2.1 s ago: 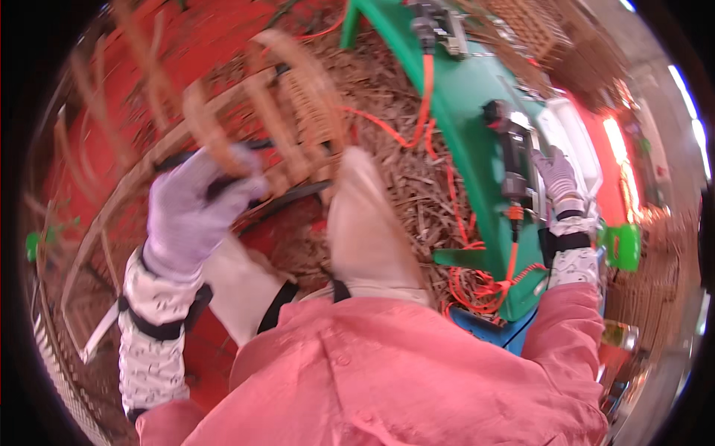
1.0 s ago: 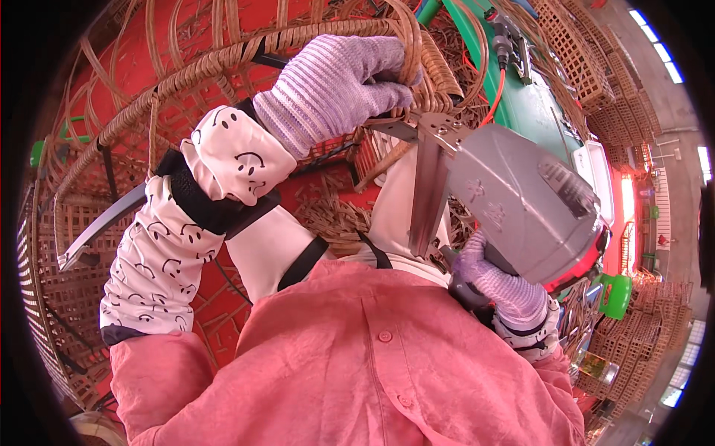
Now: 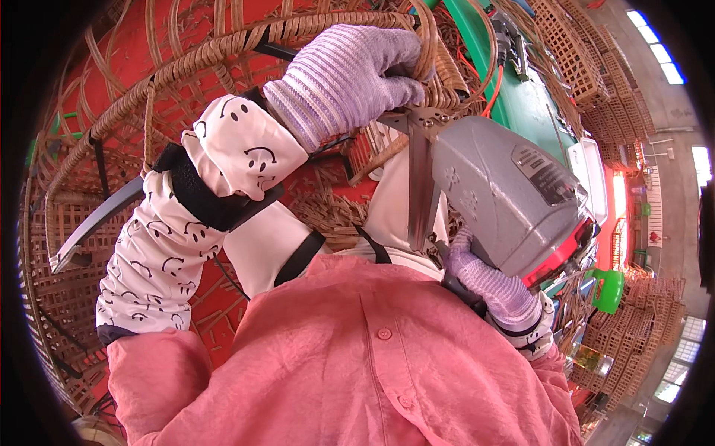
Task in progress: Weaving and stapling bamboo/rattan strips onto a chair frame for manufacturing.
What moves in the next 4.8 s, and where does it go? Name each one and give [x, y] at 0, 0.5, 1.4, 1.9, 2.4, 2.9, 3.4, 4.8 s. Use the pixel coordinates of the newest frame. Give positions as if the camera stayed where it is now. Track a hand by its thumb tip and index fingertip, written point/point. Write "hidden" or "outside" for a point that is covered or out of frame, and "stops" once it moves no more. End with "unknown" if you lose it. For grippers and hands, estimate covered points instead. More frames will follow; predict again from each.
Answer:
woven rattan chair frame: [218, 84] [216, 78] [259, 60] [312, 85] [233, 71] [222, 68] [238, 54] [261, 55]
gray pneumatic staple gun with red cap: [500, 203] [499, 191] [562, 179] [550, 177] stops
small pointed metal pliers: hidden hidden hidden hidden hidden [376, 103] [412, 100] [405, 98]
left hand: [405, 90]/[418, 68] [404, 89]/[412, 70] [400, 125]/[390, 97] [346, 61]/[334, 45] [350, 95]/[353, 59] [342, 95]/[350, 58] [373, 88]/[359, 51] [396, 81]/[386, 51]
right hand: [445, 272]/[450, 233] [462, 246]/[466, 221] [540, 176]/[555, 171] [563, 237]/[568, 238] [545, 189]/[545, 173] [381, 118]/[374, 125] [418, 117]/[415, 117] [407, 115]/[394, 128]

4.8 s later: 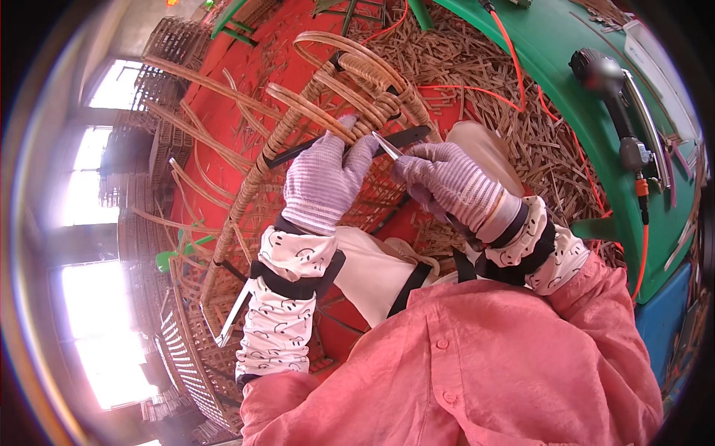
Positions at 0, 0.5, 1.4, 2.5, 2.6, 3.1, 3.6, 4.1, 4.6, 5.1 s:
woven rattan chair frame: [266, 201] [269, 197] [273, 174] [276, 177] [274, 179] [267, 184] [266, 190] [250, 212] [287, 196] [247, 215]
small pointed metal pliers: [389, 147] [393, 149] [383, 152] [392, 147] [388, 143] [403, 146] [402, 153] hidden hidden hidden
left hand: [370, 140]/[351, 118] [365, 144]/[349, 123] [366, 153]/[351, 128] [377, 159]/[357, 130] [374, 155]/[354, 129] [375, 145]/[355, 125] [386, 147]/[372, 131] [356, 136]/[359, 137] [280, 111]/[271, 98] [321, 143]/[322, 124]
right hand: [398, 163]/[399, 177] [398, 160]/[407, 191] [397, 159]/[409, 197] [403, 159]/[408, 190] [404, 151]/[411, 188] [410, 155]/[409, 188] [404, 161]/[396, 186] [489, 121]/[496, 144] [667, 139]/[672, 146] [478, 136]/[479, 158]

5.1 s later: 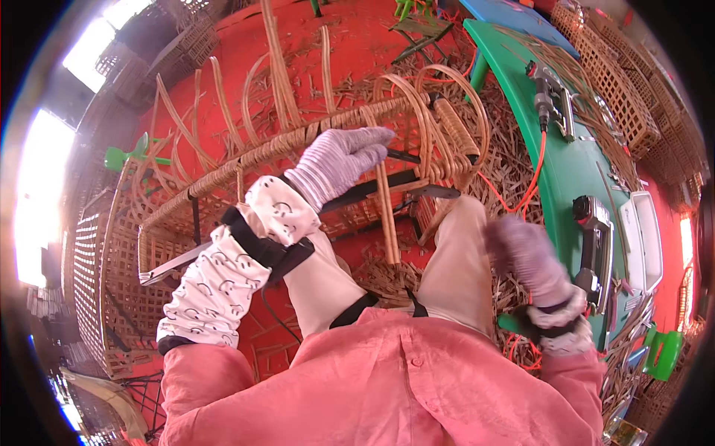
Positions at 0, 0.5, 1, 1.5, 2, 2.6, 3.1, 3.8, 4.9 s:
woven rattan chair frame: [268, 167] [247, 182] [267, 172] [276, 178] [273, 191] [281, 194] [296, 198] [239, 202] [265, 190]
left hand: [384, 152]/[388, 136] [358, 119]/[355, 101] [395, 172]/[381, 185] [400, 188]/[399, 193] [403, 199]/[402, 192] [404, 221]/[409, 218] [396, 275]/[410, 257] [402, 200]/[390, 199] [371, 203]/[361, 203]
right hand: [503, 223]/[487, 236] [440, 261]/[443, 301] [404, 247]/[409, 271] [382, 236]/[382, 230] [405, 143]/[409, 141] [413, 190]/[418, 185] [409, 227]/[408, 206] [399, 230]/[405, 203] [407, 234]/[418, 212]

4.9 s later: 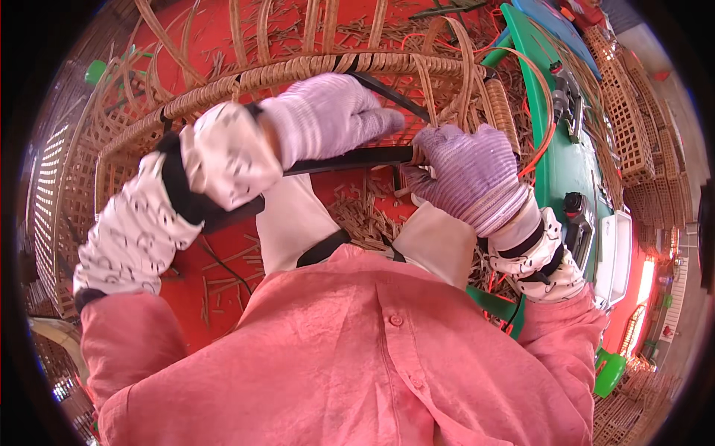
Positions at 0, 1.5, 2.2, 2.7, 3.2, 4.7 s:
woven rattan chair frame: [263, 89] [276, 108] [283, 106] [257, 114] [277, 114] [321, 78]
gray pneumatic staple gun with red cap: [579, 229] hidden [575, 227] [621, 216] [555, 188] [590, 223]
left hand: [385, 125]/[369, 126] [398, 167]/[392, 143] [393, 172]/[371, 152] [406, 167]/[372, 152] [398, 178]/[375, 167] [417, 133]/[375, 141]
right hand: [414, 169]/[431, 149] [500, 174]/[511, 143] [561, 240]/[583, 227] [627, 254]/[624, 217] [547, 273]/[546, 217] [576, 226]/[581, 227]

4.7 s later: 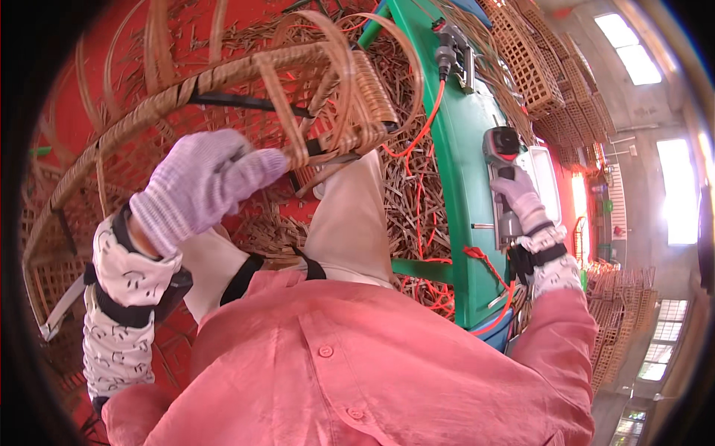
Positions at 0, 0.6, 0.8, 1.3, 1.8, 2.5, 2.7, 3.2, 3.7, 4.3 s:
woven rattan chair frame: [168, 134] [264, 112] [256, 121] [249, 116] [142, 161] [136, 164] [137, 164] [105, 176] [177, 148] [181, 160]
gray pneumatic staple gun with red cap: [505, 178] [498, 162] stops
pink-handled snips: hidden [517, 241] [517, 241] [515, 246] [435, 184] [341, 161] [325, 166] [320, 160] [316, 170] hidden
left hand: [277, 159]/[243, 176] [240, 122]/[225, 157] [234, 127]/[221, 160] [239, 124]/[229, 154] [279, 132]/[262, 178] [283, 128]/[269, 181] [283, 131]/[269, 180] [244, 148]/[240, 152] [239, 45]/[234, 51] [243, 54]/[232, 69]
right hand: [492, 182]/[497, 180] [523, 251]/[534, 247] [515, 265]/[535, 249] [513, 259]/[523, 245] [449, 205]/[452, 163] [369, 179]/[369, 130] [353, 179]/[348, 130] [343, 171]/[348, 136] [344, 184]/[346, 152] [501, 232]/[516, 226]

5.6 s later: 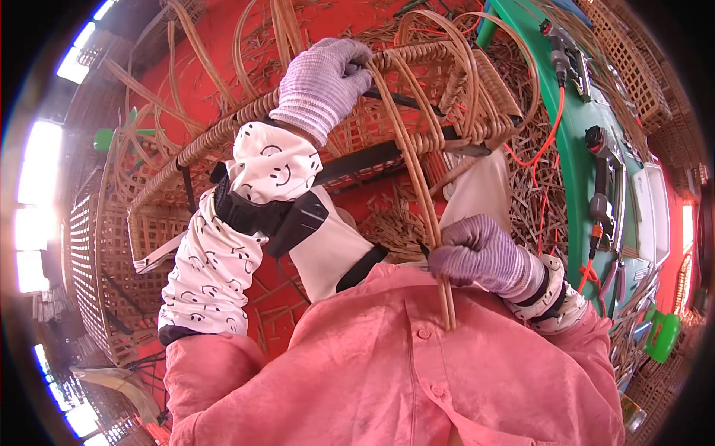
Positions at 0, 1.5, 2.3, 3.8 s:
woven rattan chair frame: [341, 139] [260, 153] [250, 144] [256, 160]
left hand: [360, 74]/[363, 56] [384, 182]/[393, 159] [385, 134]/[381, 138] [378, 133]/[383, 147]
right hand: [429, 262]/[444, 279] [390, 207]/[391, 228] [386, 171]/[387, 175] [398, 144]/[419, 142]

